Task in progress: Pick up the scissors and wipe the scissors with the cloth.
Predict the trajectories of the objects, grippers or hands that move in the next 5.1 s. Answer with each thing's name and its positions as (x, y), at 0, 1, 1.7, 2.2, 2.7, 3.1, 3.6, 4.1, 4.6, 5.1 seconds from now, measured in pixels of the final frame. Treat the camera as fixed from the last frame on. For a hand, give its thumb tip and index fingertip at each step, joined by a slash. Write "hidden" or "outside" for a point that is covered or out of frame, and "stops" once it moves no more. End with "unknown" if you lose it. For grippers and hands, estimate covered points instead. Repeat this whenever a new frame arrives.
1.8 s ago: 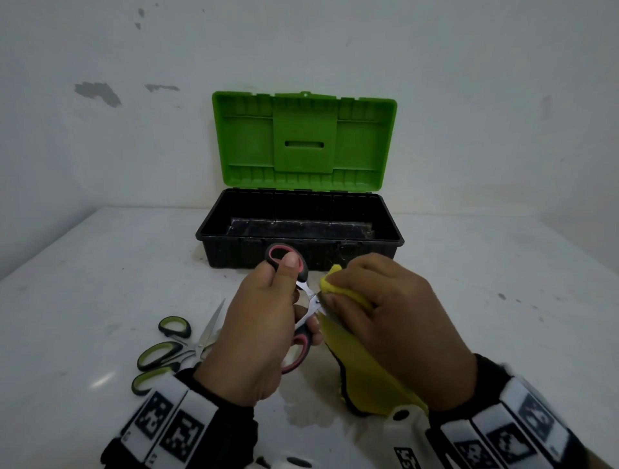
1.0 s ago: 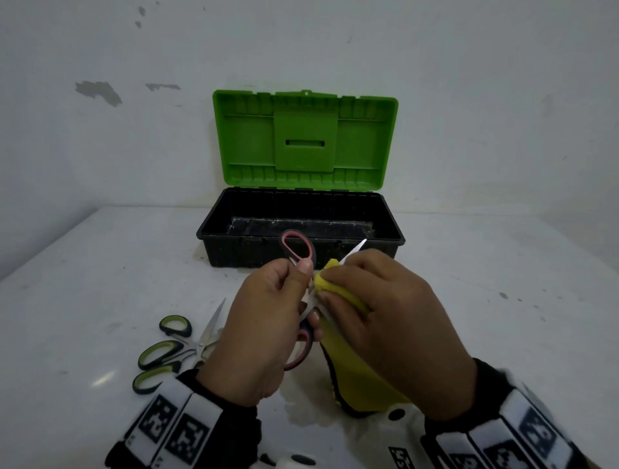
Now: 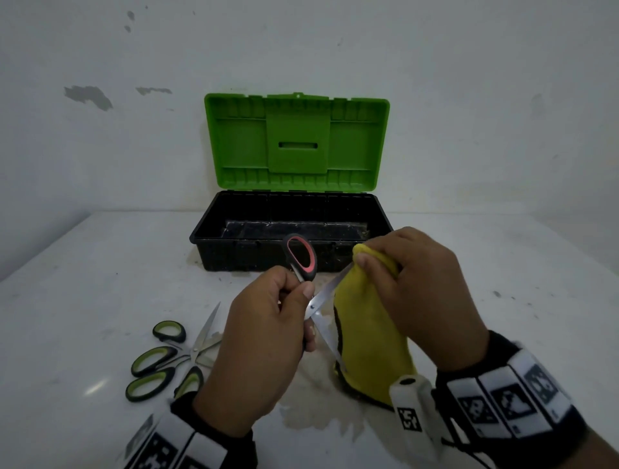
red and black handled scissors: (312, 308) (312, 297) (306, 298) (302, 294) (303, 294) (303, 294) (302, 300) (301, 302) (288, 291) (321, 276)
yellow cloth: (369, 334) (350, 348) (355, 328) (350, 353) (355, 334) (357, 351) (350, 335) (352, 328) (373, 326) (356, 357)
left hand: (307, 283)/(308, 306) (310, 274)/(313, 292) (297, 276)/(301, 296) (291, 275)/(302, 293) (295, 273)/(302, 295) (294, 272)/(303, 294) (292, 278)/(298, 300) (291, 279)/(297, 300) (287, 271)/(285, 288) (296, 292)/(296, 297)
right hand: (361, 255)/(360, 247) (329, 268)/(327, 261) (343, 249)/(341, 245) (322, 284)/(317, 269) (332, 269)/(329, 255) (321, 286)/(319, 272) (330, 281)/(327, 270) (342, 266)/(342, 257) (385, 245)/(382, 266) (343, 249)/(332, 300)

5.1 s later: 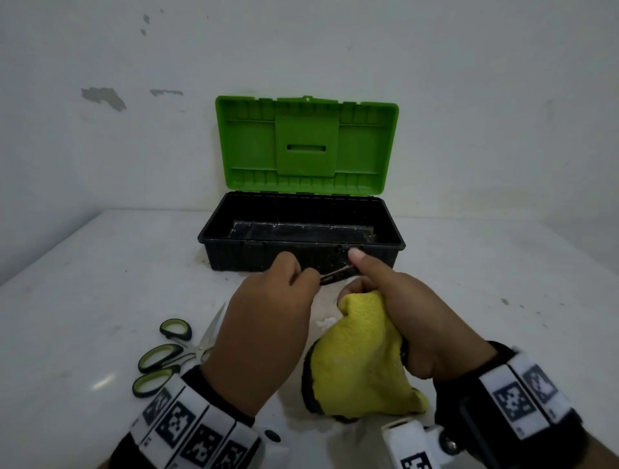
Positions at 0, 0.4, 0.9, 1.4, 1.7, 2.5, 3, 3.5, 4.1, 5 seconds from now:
red and black handled scissors: (326, 278) (308, 260) (313, 245) (301, 250) (303, 257) (315, 275) (312, 277) (316, 270) (317, 279) (317, 274)
yellow cloth: (360, 360) (355, 357) (341, 363) (345, 371) (398, 354) (354, 360) (354, 364) (353, 350) (357, 360) (360, 365)
left hand: (301, 293)/(301, 299) (299, 276)/(272, 250) (273, 250)/(298, 262) (260, 243)/(280, 254) (262, 246)/(282, 254) (276, 266)/(298, 275) (271, 265)/(292, 277) (273, 260)/(296, 270) (276, 266)/(295, 273) (270, 270)/(295, 277)
right hand: (349, 252)/(337, 303) (360, 268)/(347, 301) (357, 280)/(340, 303) (352, 293)/(337, 324) (403, 273)/(403, 283) (339, 277)/(335, 264) (337, 282)/(329, 271) (341, 269)/(332, 257) (351, 288)/(336, 273) (350, 272)/(342, 258)

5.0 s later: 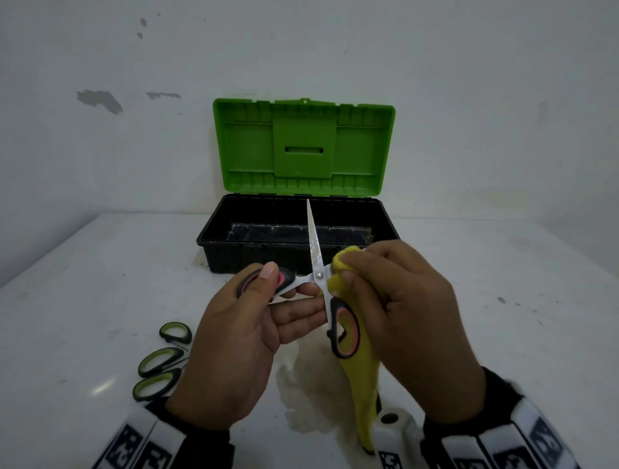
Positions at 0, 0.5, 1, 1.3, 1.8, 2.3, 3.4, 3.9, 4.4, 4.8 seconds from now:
red and black handled scissors: (319, 276) (315, 281) (314, 283) (313, 280) (309, 282) (313, 284) (300, 288) (311, 299) stops
yellow cloth: (363, 366) (355, 363) (355, 363) (361, 355) (357, 357) (359, 375) (362, 338) (359, 343) (357, 348) (358, 349)
left hand: (273, 272)/(297, 279) (272, 275)/(296, 284) (272, 278)/(293, 288) (270, 273)/(292, 282) (266, 274)/(287, 286) (266, 272)/(289, 284) (254, 272)/(277, 289) (274, 283)/(289, 295) (274, 289)/(288, 296) (270, 290)/(288, 298)
right hand: (351, 273)/(344, 260) (355, 271)/(347, 257) (352, 273)/(339, 259) (360, 271)/(351, 257) (356, 273)/(348, 258) (340, 292)/(334, 273) (380, 270)/(375, 258) (352, 285)/(340, 274) (350, 279)/(339, 273) (357, 278)/(346, 272)

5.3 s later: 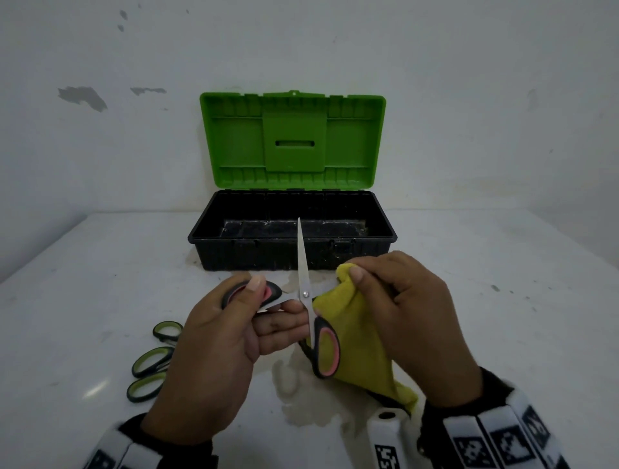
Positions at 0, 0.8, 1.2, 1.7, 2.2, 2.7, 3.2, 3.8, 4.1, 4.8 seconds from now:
red and black handled scissors: (305, 295) (274, 295) (278, 306) (288, 312) (292, 313) (288, 307) (292, 313) (292, 319) stops
yellow cloth: (356, 340) (352, 347) (377, 338) (326, 369) (327, 365) (337, 353) (331, 366) (339, 359) (340, 359) (346, 344)
left hand: (261, 285)/(283, 292) (236, 260)/(255, 279) (245, 256)/(264, 289) (271, 257)/(283, 299) (279, 256)/(285, 296) (267, 252)/(276, 292) (276, 256)/(281, 299) (281, 263)/(283, 304) (280, 265)/(286, 305) (284, 264)/(287, 302)
right hand: (356, 270)/(344, 264) (356, 282)/(342, 294) (380, 268)/(369, 273) (305, 319)/(293, 298) (310, 309)/(300, 292) (329, 297)/(316, 281) (314, 303)/(303, 290) (328, 291)/(319, 277) (330, 291)/(321, 276) (341, 275)/(335, 261)

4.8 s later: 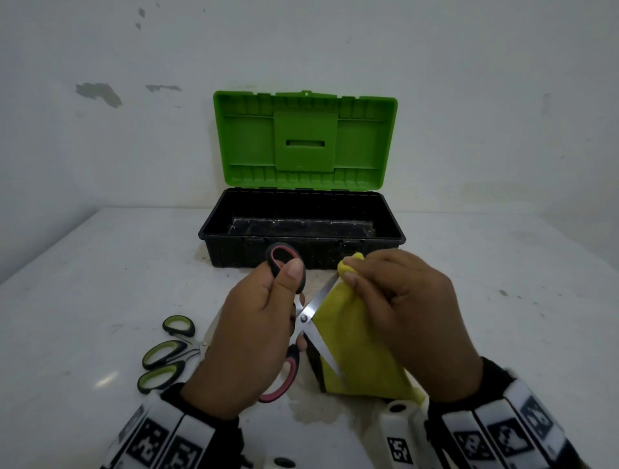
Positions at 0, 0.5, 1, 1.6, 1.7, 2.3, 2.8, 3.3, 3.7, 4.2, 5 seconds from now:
red and black handled scissors: (304, 318) (306, 322) (310, 324) (307, 321) (303, 319) (306, 321) (302, 320) (308, 321) (310, 322) (315, 308) (311, 311)
yellow cloth: (356, 343) (351, 353) (357, 346) (368, 335) (373, 328) (355, 342) (348, 350) (356, 342) (355, 347) (343, 358) (366, 340)
left hand: (297, 262)/(298, 300) (307, 270)/(302, 308) (310, 273)/(310, 303) (303, 265)/(299, 304) (292, 259)/(293, 301) (296, 259)/(297, 305) (296, 260)/(290, 312) (305, 259)/(297, 300) (308, 268)/(305, 301) (299, 262)/(308, 290) (292, 263)/(302, 294)
right hand: (352, 274)/(346, 261) (334, 286)/(323, 279) (345, 274)/(337, 271) (362, 261)/(354, 257) (372, 256)/(364, 252) (345, 288)/(337, 274) (337, 295)/(331, 281) (351, 275)/(337, 265) (351, 274)/(339, 274) (332, 289)/(321, 288) (367, 266)/(355, 264)

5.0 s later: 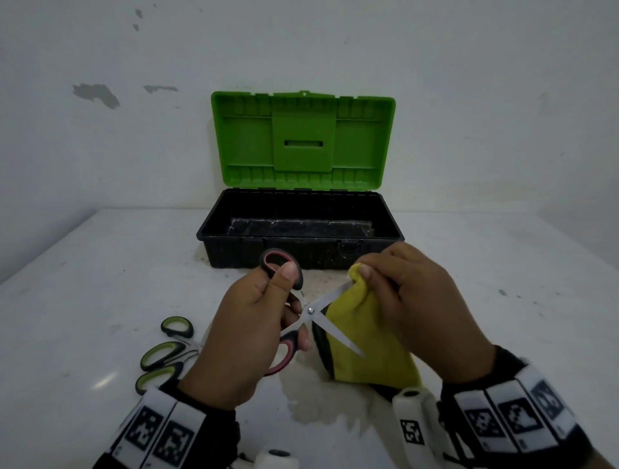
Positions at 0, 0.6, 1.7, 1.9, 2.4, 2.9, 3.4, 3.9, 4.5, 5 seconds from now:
red and black handled scissors: (310, 311) (324, 326) (322, 333) (319, 334) (298, 323) (304, 298) (303, 298) (305, 296) (315, 299) (306, 290)
yellow cloth: (366, 340) (352, 285) (342, 325) (347, 336) (383, 341) (342, 313) (333, 330) (326, 339) (341, 347) (367, 349)
left hand: (291, 264)/(301, 294) (309, 274)/(320, 303) (315, 274)/(319, 305) (320, 277)/(315, 310) (289, 270)/(292, 302) (276, 258)/(294, 285) (279, 254)/(298, 287) (280, 255)/(294, 292) (285, 258)/(300, 294) (269, 252)/(283, 295)
right hand: (366, 266)/(354, 264) (367, 236)/(359, 233) (327, 335)/(321, 301) (323, 334)/(327, 329) (378, 312)/(375, 319) (344, 294)/(341, 280) (318, 318)/(334, 294) (307, 304)/(322, 319) (322, 304)/(346, 330) (352, 308)/(352, 321)

